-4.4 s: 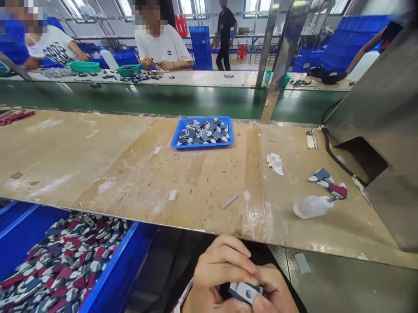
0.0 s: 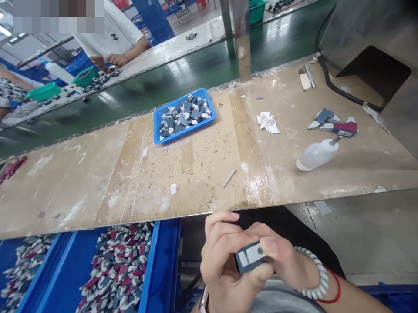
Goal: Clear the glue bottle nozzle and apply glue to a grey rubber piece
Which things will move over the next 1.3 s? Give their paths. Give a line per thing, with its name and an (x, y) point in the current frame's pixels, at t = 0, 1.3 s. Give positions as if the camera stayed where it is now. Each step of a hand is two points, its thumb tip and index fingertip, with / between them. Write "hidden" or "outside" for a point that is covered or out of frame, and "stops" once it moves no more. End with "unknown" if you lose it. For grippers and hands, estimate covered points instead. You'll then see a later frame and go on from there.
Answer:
left hand: (284, 280)/(258, 248) (241, 225)/(260, 247)
right hand: (251, 244)/(257, 267) (251, 220)/(236, 286)

